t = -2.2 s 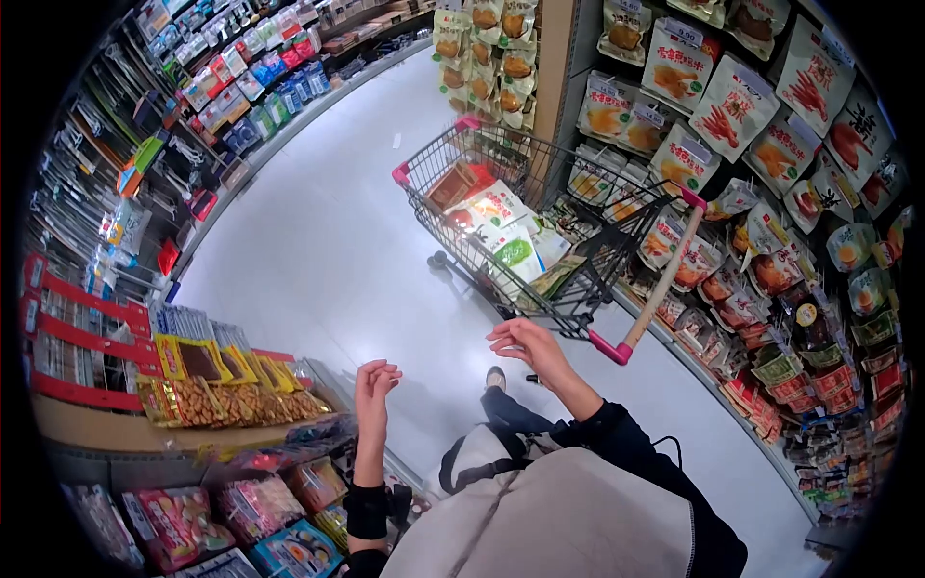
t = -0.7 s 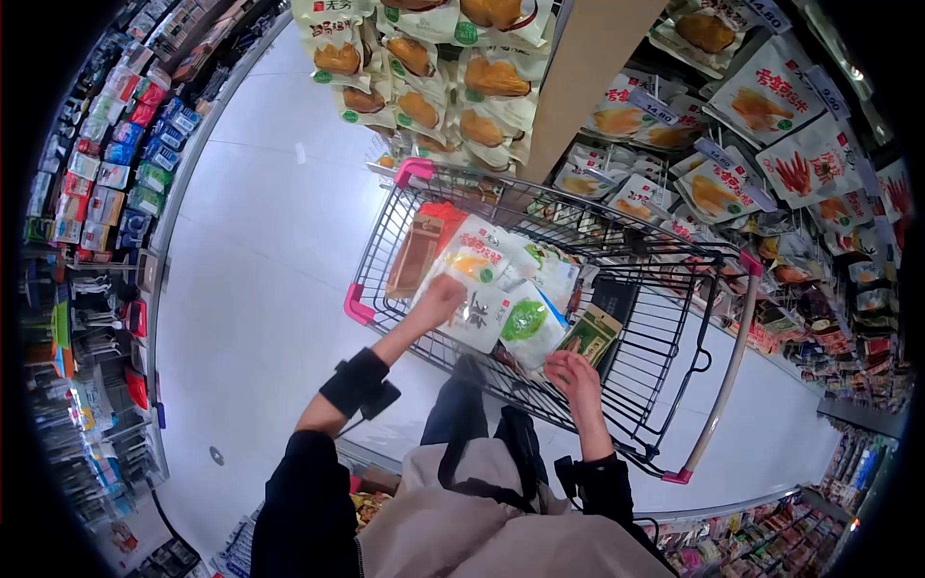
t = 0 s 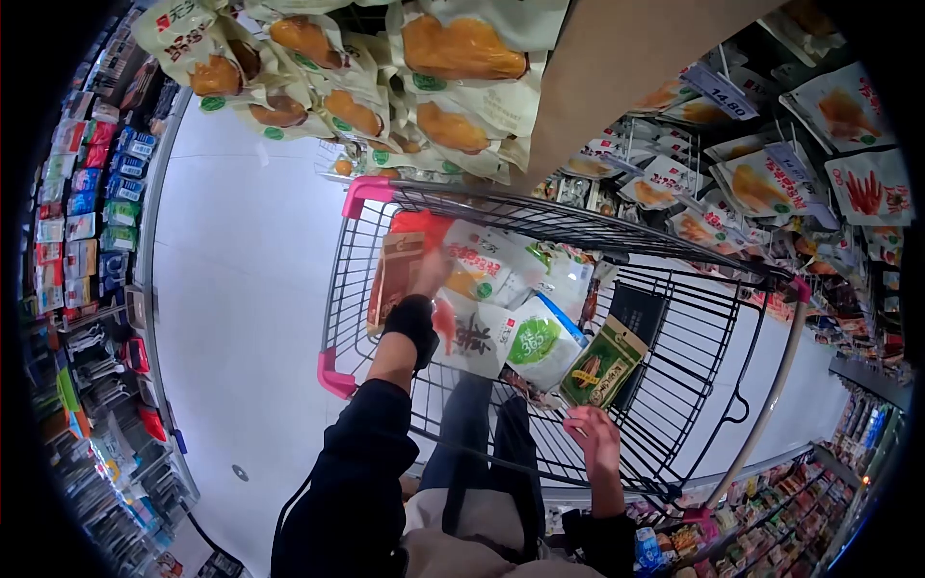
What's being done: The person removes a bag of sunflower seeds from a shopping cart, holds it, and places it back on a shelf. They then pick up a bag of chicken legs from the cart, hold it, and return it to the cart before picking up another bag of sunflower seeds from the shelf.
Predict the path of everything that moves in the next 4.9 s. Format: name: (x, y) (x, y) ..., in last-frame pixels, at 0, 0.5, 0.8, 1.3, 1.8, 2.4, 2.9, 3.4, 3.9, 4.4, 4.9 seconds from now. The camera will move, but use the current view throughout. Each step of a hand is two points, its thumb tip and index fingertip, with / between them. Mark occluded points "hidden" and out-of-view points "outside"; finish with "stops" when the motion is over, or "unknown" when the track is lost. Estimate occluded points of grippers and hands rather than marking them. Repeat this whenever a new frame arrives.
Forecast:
wire shopping cart with pink corners: (549, 329) (549, 329) (549, 329) (549, 329) (549, 329) (549, 329) (549, 329) (549, 329) (549, 329) (549, 329) (568, 333)
white bag of spicy chicken legs: (477, 264) (477, 264) (477, 264) (496, 272) (502, 286) (600, 349) outside outside outside (700, 529) (689, 519)
left hand: (453, 263)/(445, 249) (452, 261)/(445, 254) (461, 276)/(452, 265) (464, 268)/(456, 260) (474, 283)/(469, 277) (557, 348)/(557, 337) outside outside outside (545, 480)/(540, 462) (535, 490)/(519, 472)
right hand: (596, 414)/(583, 408) (596, 420)/(586, 415) (597, 427)/(587, 423) (599, 443)/(587, 439) (609, 458)/(595, 453) (659, 534)/(645, 527) (705, 573)/(700, 560) outside/(699, 572) outside/(705, 575) (717, 540)/(719, 529) (709, 531)/(707, 518)

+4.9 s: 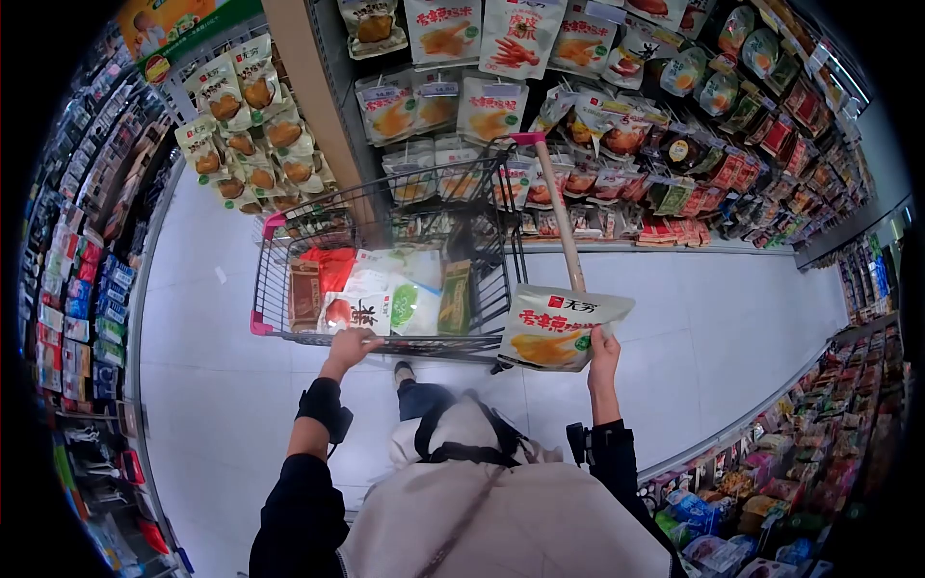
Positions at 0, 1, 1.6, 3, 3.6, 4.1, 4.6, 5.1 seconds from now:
wire shopping cart with pink corners: (402, 266) (372, 277) (333, 272) (298, 274) (313, 280) stops
white bag of spicy chicken legs: (561, 328) (507, 354) (432, 354) (392, 369) (595, 380) (632, 348) (617, 249) (583, 194)
left hand: (382, 341)/(372, 338) (342, 362)/(335, 360) (294, 354)/(288, 353) (261, 359)/(259, 346) (520, 366)/(532, 336) (572, 358)/(572, 349) (566, 261)/(567, 258) (538, 213)/(538, 212)
right hand: (596, 327)/(589, 322) (543, 349)/(536, 343) (471, 350)/(469, 341) (434, 370)/(429, 366) (633, 391)/(625, 376) (670, 361)/(655, 348) (658, 255)/(640, 250) (622, 188)/(604, 188)

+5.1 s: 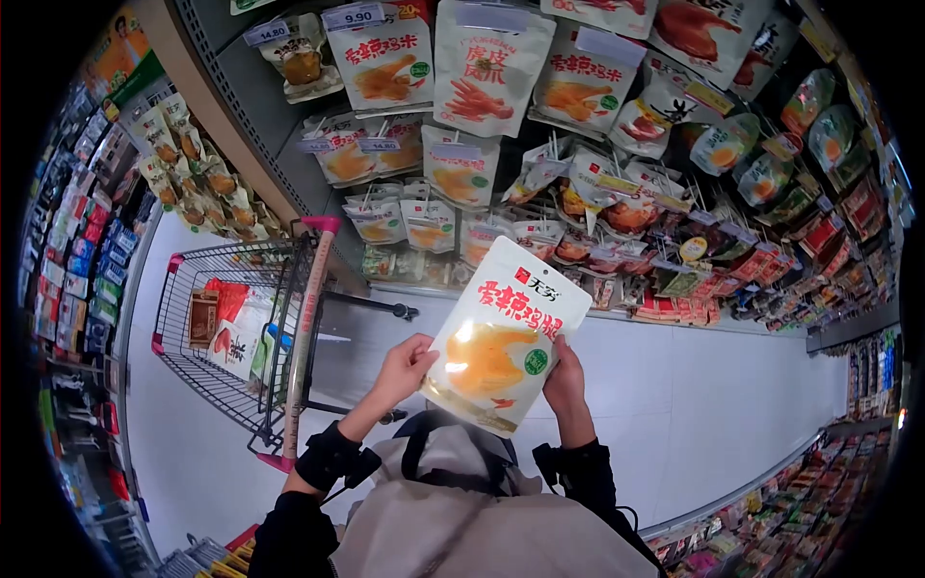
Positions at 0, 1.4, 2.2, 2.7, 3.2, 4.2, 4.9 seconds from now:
white bag of spicy chicken legs: (504, 337) (461, 234) (461, 180) (461, 176) (456, 175) (460, 171) (459, 166)
left hand: (435, 354)/(437, 351) (425, 271)/(427, 273) (423, 209)/(424, 210) (425, 203)/(425, 204) (424, 202)/(423, 203) (431, 196)/(431, 196) (421, 219)/(413, 213)
right hand: (564, 336)/(543, 327) (488, 214)/(484, 213) (494, 172)/(493, 168) (496, 167)/(494, 164) (491, 165)/(489, 162) (492, 164)/(491, 160) (497, 206)/(498, 197)

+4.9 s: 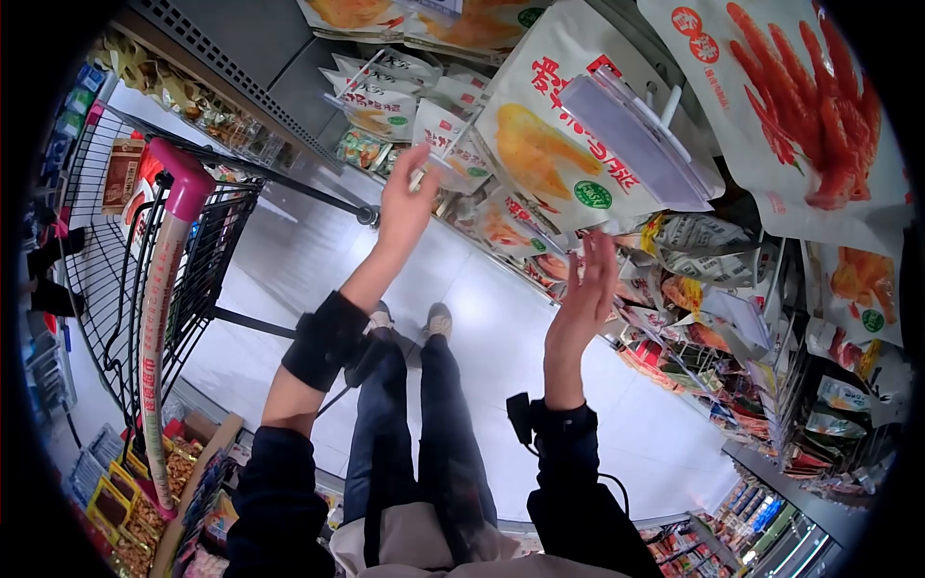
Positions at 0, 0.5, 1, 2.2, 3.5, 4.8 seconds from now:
wire shopping cart with pink corners: (147, 260) (147, 260) (147, 260) (135, 238) (189, 285) (254, 297)
left hand: (437, 171)/(427, 148) (371, 297)/(366, 276) (346, 340)/(341, 312) (188, 469)/(138, 454) (296, 547)/(283, 549) (410, 572)/(411, 571)
right hand: (601, 270)/(608, 238) (511, 341)/(509, 314) (483, 411)/(481, 382) (529, 577)/(520, 568) outside/(439, 569) (454, 574)/(439, 563)

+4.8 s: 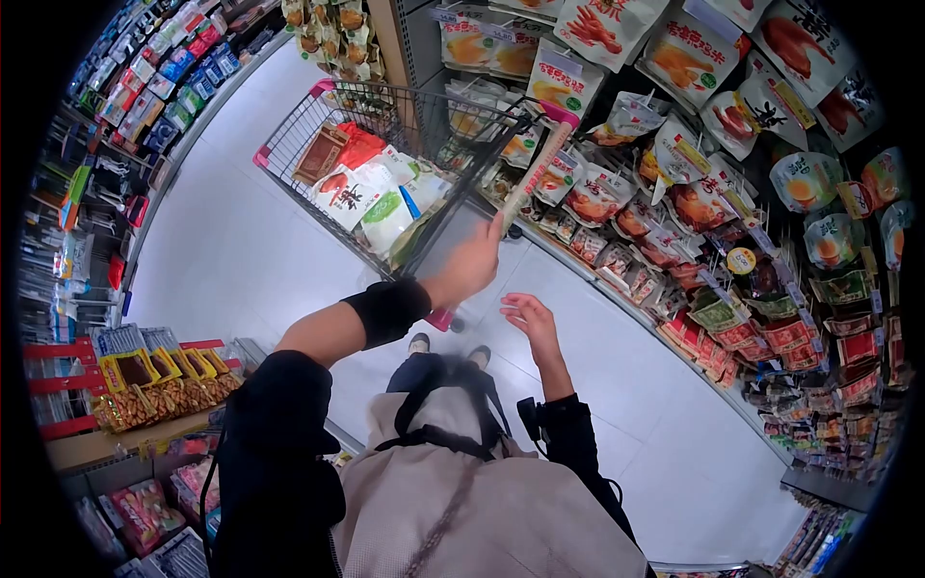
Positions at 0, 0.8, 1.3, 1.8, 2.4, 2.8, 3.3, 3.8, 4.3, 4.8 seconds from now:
wire shopping cart with pink corners: (397, 181) (389, 190) (377, 186) (370, 180) (389, 169) stops
brown and red bag of sunflower seeds: (319, 153) (319, 153) (319, 153) (319, 153) (319, 153) (319, 153) (319, 153) (324, 152) (329, 150) (335, 135)
left hand: (489, 258)/(496, 216) (293, 270)/(294, 250) (264, 275)/(265, 260) (269, 243)/(271, 227) (294, 196)/(297, 181) (306, 138)/(312, 127) (313, 138)/(311, 132) (314, 150)/(308, 148) (323, 151)/(318, 151) (320, 131)/(320, 128)
right hand: (522, 301)/(509, 298) (448, 291)/(483, 267) (445, 285)/(473, 265) (419, 251)/(448, 223) (375, 213)/(384, 192) (358, 168)/(363, 162) (350, 170)/(355, 168) (348, 181)/(351, 177) (343, 182)/(347, 179) (348, 171)/(352, 167)

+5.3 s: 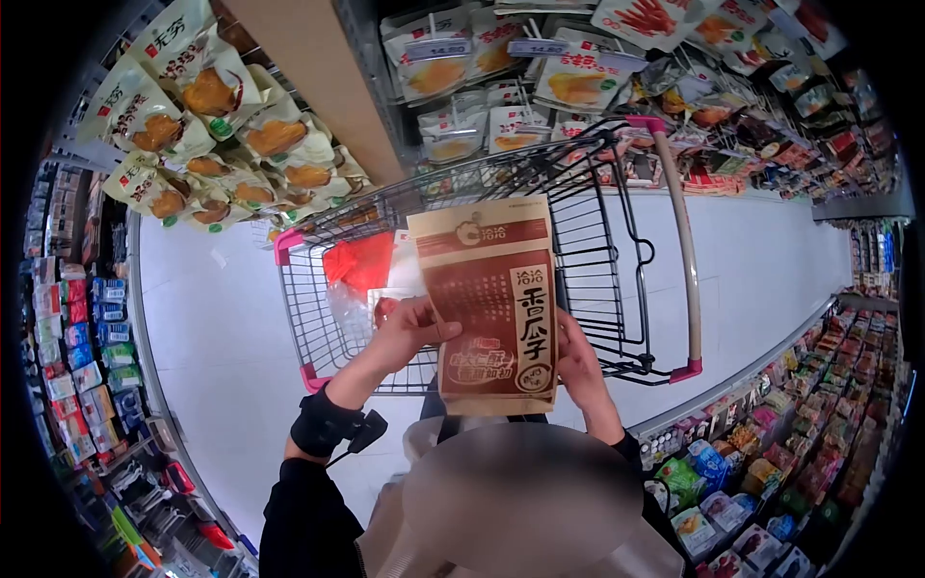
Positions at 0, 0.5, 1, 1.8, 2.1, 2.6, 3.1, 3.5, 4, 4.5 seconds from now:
brown and red bag of sunflower seeds: (488, 308) (591, 353) (716, 435) (781, 461) (832, 408) (839, 355) (840, 332) (847, 333) (842, 321) (853, 288)
left hand: (457, 326)/(467, 311) (570, 385)/(579, 359) (701, 499)/(728, 443) (754, 490)/(789, 457) (808, 463)/(835, 419) (852, 345)/(852, 361) (853, 325)/(850, 332) (858, 328)/(857, 333) (853, 312)/(853, 320) (863, 281)/(860, 285)
right hand: (547, 363)/(549, 306) (616, 424)/(639, 367) (717, 495)/(750, 456) (766, 499)/(781, 491) (810, 450)/(832, 447) (830, 407)/(839, 401) (834, 375)/(840, 367) (844, 371)/(845, 363) (842, 353)/(844, 346) (859, 318)/(864, 314)

